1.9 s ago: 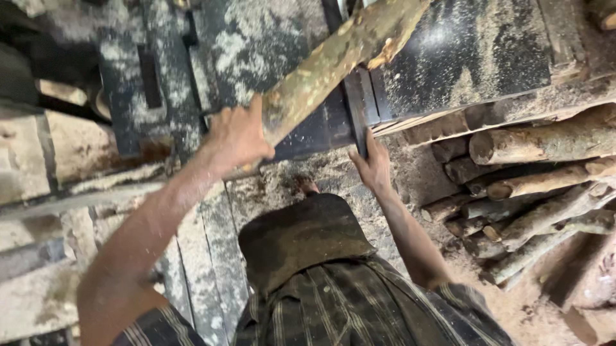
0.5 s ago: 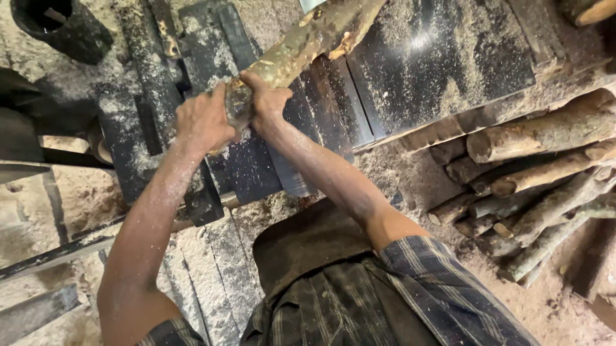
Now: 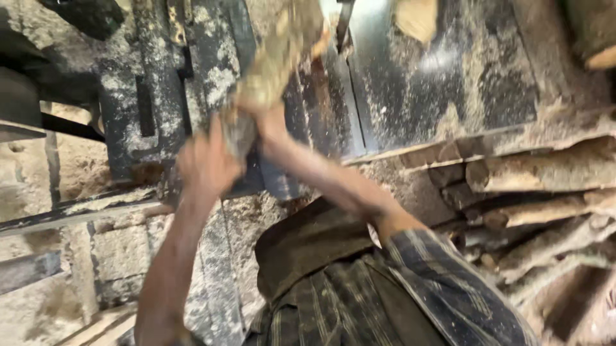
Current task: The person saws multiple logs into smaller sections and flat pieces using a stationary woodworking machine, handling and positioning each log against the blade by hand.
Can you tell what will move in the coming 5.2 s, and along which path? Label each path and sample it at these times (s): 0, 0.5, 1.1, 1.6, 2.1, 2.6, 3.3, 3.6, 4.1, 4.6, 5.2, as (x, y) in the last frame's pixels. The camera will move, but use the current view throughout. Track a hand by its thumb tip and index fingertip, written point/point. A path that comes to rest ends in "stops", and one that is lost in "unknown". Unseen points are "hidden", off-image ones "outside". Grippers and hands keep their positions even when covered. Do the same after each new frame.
knobby mottled log with a branch stub: (274, 62) (350, 171) (361, 196) (349, 166) (342, 128) (338, 91) (323, 53) (321, 50) (319, 58) hidden hidden
green log with a heart-shaped end: (416, 17) (416, 17) (416, 17) (416, 17) (416, 17) (416, 17) (416, 17) (416, 17) (484, 59) (400, 186) (360, 187)
left hand: (238, 167)/(210, 115) (367, 261)/(338, 215) (365, 260)/(375, 243) (368, 237)/(360, 220) (361, 205)/(353, 194) (354, 158)/(346, 150) (334, 89)/(334, 86) (326, 94)/(320, 88) (342, 190)/(321, 172) (400, 253)/(380, 216) (386, 290)/(356, 253)
right hand: (237, 102)/(244, 90) (358, 201)/(364, 175) (371, 300)/(394, 239) (363, 250)/(382, 205) (358, 219)/(376, 176) (359, 168)/(369, 134) (345, 93)/(348, 68) (341, 69)/(339, 55) (445, 65)/(480, 37) (394, 252)/(417, 204) (379, 280)/(395, 226)

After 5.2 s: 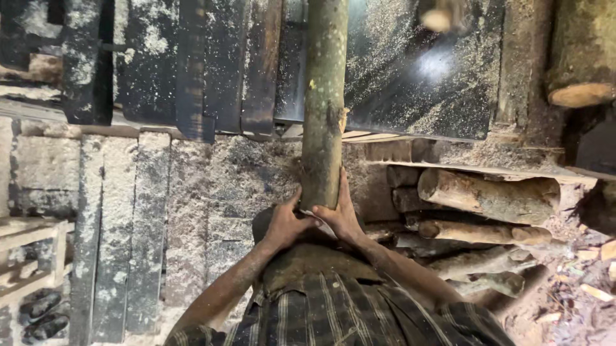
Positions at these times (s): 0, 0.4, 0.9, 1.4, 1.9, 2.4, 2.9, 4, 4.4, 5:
green log with a heart-shaped end: (325, 101) (332, 79) (333, 17) outside outside hidden hidden hidden hidden hidden
thin dark log with yellow nicks: (441, 15) (441, 15) (441, 15) (441, 15) (434, 18) (331, 95) (331, 60) outside hidden hidden
green log with a round knot: hidden hidden hidden hidden hidden hidden outside outside (370, 68) (318, 72)
left hand: (319, 222)/(300, 185) (325, 205)/(305, 167) (327, 122)/(306, 95) (331, 19)/(325, 16) (320, 119)/(298, 91) (316, 214)/(308, 184) (306, 158)/(306, 132) (310, 73)/(291, 30) (342, 151)/(331, 135) (309, 153)/(296, 139)
right hand: (315, 210)/(345, 168) (321, 192)/(350, 152) (322, 102)/(351, 69) outside (415, 56)/(440, 26) (313, 201)/(349, 161) (320, 137)/(348, 110) (411, 21)/outside (348, 149)/(391, 116) (315, 164)/(340, 134)

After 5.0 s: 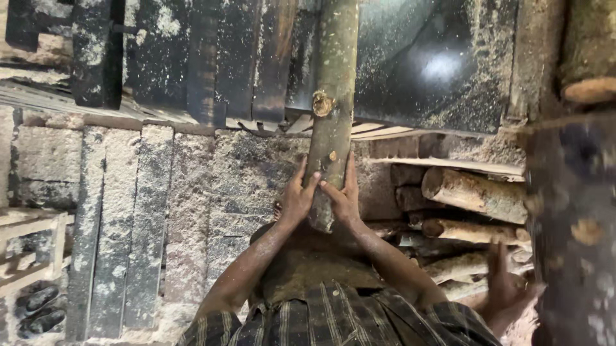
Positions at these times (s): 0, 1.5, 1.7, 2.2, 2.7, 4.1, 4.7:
thin dark log with yellow nicks: hidden (435, 50) (403, 93) (323, 113) (314, 32) hidden hidden
green log with a round knot: (333, 106) (348, 18) (348, 18) (348, 18) (348, 18) (311, 103) (310, 21)
long dark metal saw fence: (202, 67) (202, 67) (241, 106) (287, 92) (292, 30) stops
left hand: (318, 174)/(305, 157) (231, 109)/(192, 86) (254, 165)/(238, 146) (294, 176)/(272, 162) (304, 116)/(292, 90) (316, 231)/(288, 185) (310, 128)/(284, 92)
right hand: (324, 185)/(351, 153) (427, 79)/(453, 61) (376, 143)/(405, 118) (312, 189)/(345, 151) (300, 91)/(330, 66) (288, 196)/(328, 151) (293, 77)/(339, 54)

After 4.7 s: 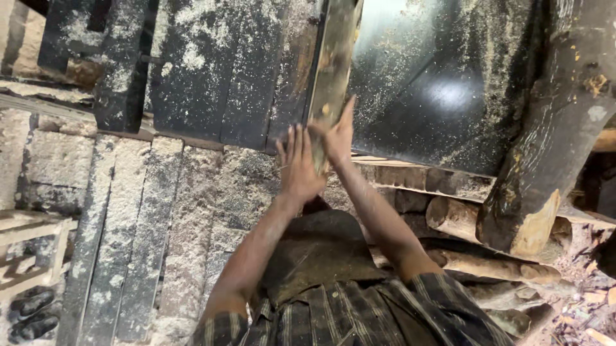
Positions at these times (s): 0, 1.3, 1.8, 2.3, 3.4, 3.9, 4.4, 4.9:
green log with a round knot: (333, 72) outside hidden hidden hidden hidden hidden hidden
thin oil applicator stick: hidden hidden hidden outside outside outside outside (482, 29)
flat metal scraper blade: hidden hidden hidden hidden hidden outside outside (73, 1)
left hand: (324, 165)/(301, 130) (199, 95)/(158, 66) (210, 85)/(193, 63) (209, 92)/(199, 69) (180, 19)/(155, 2) (136, 23)/(142, 22) (111, 38)/(114, 34) (84, 27)/(105, 39)
right hand: (311, 118)/(357, 97) outside outside outside (290, 51)/(308, 37) outside outside (507, 47)/(496, 25)

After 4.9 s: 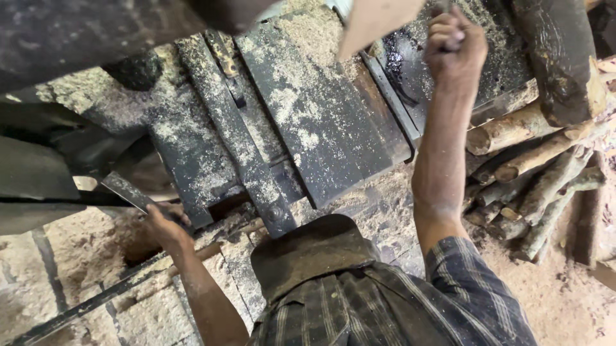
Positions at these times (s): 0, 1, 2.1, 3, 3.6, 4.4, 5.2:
thin oil applicator stick: (449, 14) hidden (112, 32) (94, 31) (94, 31) hidden hidden
flat metal scraper blade: (132, 194) hidden (76, 142) hidden hidden hidden hidden
left hand: (148, 207)/(164, 205) (155, 149)/(163, 159) (96, 151)/(115, 156) (43, 26)/(36, 36) outside (223, 2)/(219, 0) outside
right hand: (461, 11)/(445, 4) (430, 22)/(416, 20) (133, 11)/(131, 16) (279, 166)/(288, 138) (283, 165)/(292, 140) (294, 173)/(305, 150) (296, 170)/(305, 150)

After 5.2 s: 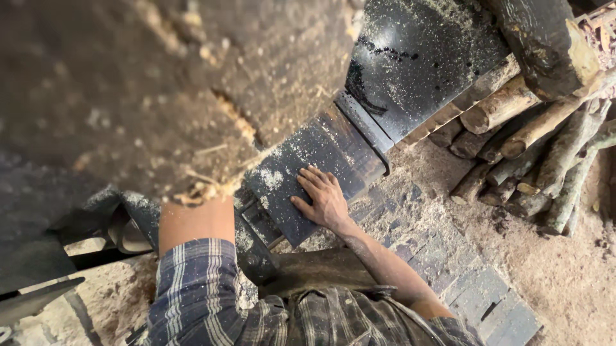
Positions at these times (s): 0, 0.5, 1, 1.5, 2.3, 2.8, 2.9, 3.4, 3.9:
thick gray log with a stripped yellow patch: (544, 46) (544, 46) (544, 46) (544, 46) (544, 46) (547, 31) (560, 32) (546, 54) (495, 80)
long dark metal saw fence: (362, 125) (362, 125) (362, 125) (357, 145) (383, 190) (423, 213) stops
left hand: (187, 50)/(184, 45) (215, 36)/(212, 29) (220, 27)/(218, 19) (187, 171)/(174, 164) (377, 194)/(316, 176) (405, 182)/(378, 170) (489, 152)/(463, 132) (493, 160)/(450, 150) (449, 140)/(424, 146)
right hand: (293, 199)/(300, 176) (295, 194)/(301, 171) (297, 198)/(301, 175) (388, 170)/(389, 159) (401, 236)/(386, 208) (565, 60)/(569, 51) (564, 67)/(569, 56) (508, 143)/(482, 133) (480, 131)/(461, 125)

